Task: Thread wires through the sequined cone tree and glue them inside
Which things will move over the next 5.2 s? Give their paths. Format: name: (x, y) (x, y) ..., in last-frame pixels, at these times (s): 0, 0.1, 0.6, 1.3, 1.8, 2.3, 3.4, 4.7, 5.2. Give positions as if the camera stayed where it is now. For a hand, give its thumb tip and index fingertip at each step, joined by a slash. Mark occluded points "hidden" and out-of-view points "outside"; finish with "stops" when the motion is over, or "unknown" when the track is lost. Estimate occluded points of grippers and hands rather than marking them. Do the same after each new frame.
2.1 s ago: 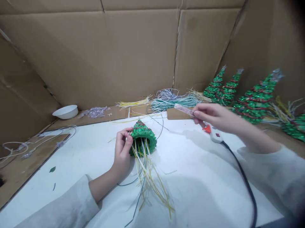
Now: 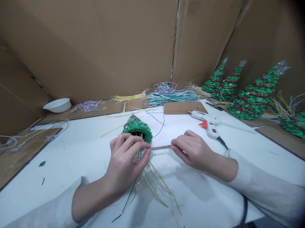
metal tweezers: (163, 148) (163, 148) (160, 154) (161, 147) (162, 145) (162, 144) (173, 136) (168, 143) (175, 135)
left hand: (148, 147)/(150, 149) (148, 148)/(150, 151) (146, 153)/(147, 160) (145, 147)/(147, 151) (146, 145)/(147, 150) (146, 144)/(147, 148) (150, 139)/(150, 144) (152, 141)/(151, 149) (154, 136)/(154, 141)
right hand: (172, 147)/(173, 149) (171, 148)/(174, 149) (168, 155)/(172, 153) (168, 148)/(173, 149) (169, 146)/(174, 147) (170, 145)/(173, 145) (173, 141)/(183, 137) (170, 147)/(182, 145) (177, 138)/(188, 139)

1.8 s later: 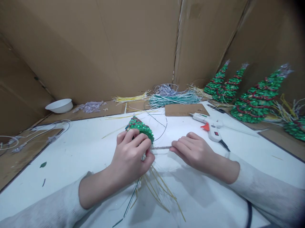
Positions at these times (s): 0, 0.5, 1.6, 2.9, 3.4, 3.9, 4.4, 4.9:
metal tweezers: (163, 148) (163, 147) (174, 139) (169, 146) (176, 138) (175, 142) (174, 141) (181, 131)
left hand: (147, 147)/(148, 152) (148, 147)/(148, 150) (151, 141)/(151, 146) (154, 143)/(152, 151) (156, 138)/(156, 143) (159, 142)/(161, 143) (158, 140)/(158, 144) (150, 133)/(152, 137)
right hand: (171, 148)/(175, 150) (171, 147)/(174, 148) (174, 144)/(185, 140) (171, 149)/(183, 148) (178, 140)/(189, 141) (176, 145)/(188, 145) (174, 142)/(186, 143) (159, 134)/(161, 139)

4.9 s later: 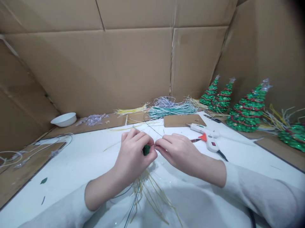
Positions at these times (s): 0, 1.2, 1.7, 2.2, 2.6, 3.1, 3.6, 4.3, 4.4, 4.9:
metal tweezers: (179, 143) (163, 135) (169, 134) (169, 136) (169, 136) (171, 138) (181, 137) (185, 141) stops
left hand: (150, 145)/(152, 149) (155, 134)/(157, 140) (153, 129)/(152, 135) (162, 135)/(160, 141) (163, 135)/(161, 140) (165, 138)/(162, 144) (163, 138)/(160, 145) (160, 141)/(161, 144) (159, 142)/(160, 144) (158, 140)/(161, 142)
right hand: (158, 146)/(160, 151) (162, 138)/(166, 143) (167, 139)/(175, 144) (166, 142)/(170, 144) (167, 141)/(170, 145) (166, 143)/(169, 148) (166, 144)/(167, 148) (166, 144)/(165, 150) (166, 145)/(165, 151) (166, 143)/(166, 148)

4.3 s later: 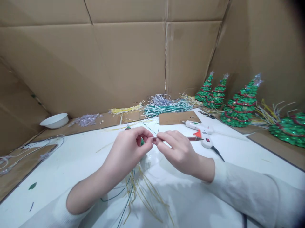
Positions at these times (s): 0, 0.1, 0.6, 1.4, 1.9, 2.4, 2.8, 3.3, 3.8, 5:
metal tweezers: (178, 139) (178, 140) (178, 138) (177, 140) (178, 139) (180, 140) (179, 139) (178, 139) (178, 137) (161, 135)
right hand: (158, 143)/(158, 149) (158, 144)/(158, 149) (159, 142)/(160, 147) (159, 144)/(158, 149) (160, 142)/(159, 147) (160, 144)/(159, 148) (159, 143)/(158, 147) (159, 142)/(158, 146) (159, 140)/(159, 143) (155, 136)/(157, 137)

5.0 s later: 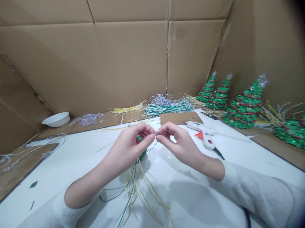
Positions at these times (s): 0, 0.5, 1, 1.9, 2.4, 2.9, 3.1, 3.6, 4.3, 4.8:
metal tweezers: (163, 135) (166, 142) (154, 146) (175, 141) (184, 145) (180, 142) (178, 136) (167, 131) (166, 132) (168, 128)
left hand: (156, 134)/(157, 139) (148, 142)/(147, 143) (142, 147)/(140, 150) (147, 145)/(150, 150) (147, 149)/(146, 156) (143, 144)/(141, 152) (115, 129)/(111, 136) (100, 130)/(99, 136) (112, 140)/(111, 140) (109, 140)/(110, 141)
right hand: (157, 135)/(158, 137) (157, 142)/(154, 145) (161, 146)/(154, 149) (157, 149)/(157, 146) (158, 155)/(155, 155) (154, 150)/(151, 150) (157, 141)/(156, 140) (167, 131)/(168, 133) (166, 133)/(167, 134) (166, 129)/(165, 129)

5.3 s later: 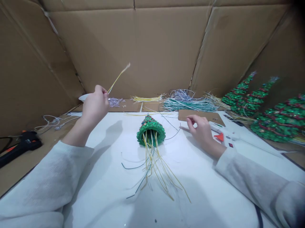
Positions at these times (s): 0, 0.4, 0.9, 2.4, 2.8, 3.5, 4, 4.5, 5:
green sequined cone tree with wires: (151, 130) (151, 130) (151, 130) (153, 122) (154, 124) (155, 129) (155, 128) (156, 121) (154, 122)
yellow and white wire pair: (117, 80) (164, 118) (172, 121) (162, 109) (165, 109) (171, 110) (172, 110) (181, 116) (182, 119)
left hand: (108, 94)/(106, 94) (160, 132)/(159, 133) (143, 134)/(139, 131) (138, 142)/(140, 144) (135, 143)/(137, 143) (136, 140)/(132, 140) (135, 131)/(132, 122) (143, 154)/(147, 149) (145, 140)/(148, 129)
right hand: (189, 119)/(187, 120) (176, 137)/(165, 129) (177, 125)/(177, 130) (163, 115)/(161, 122) (164, 111)/(163, 122) (165, 112)/(162, 116) (163, 113)/(165, 119) (169, 108)/(173, 122) (168, 110)/(165, 122)

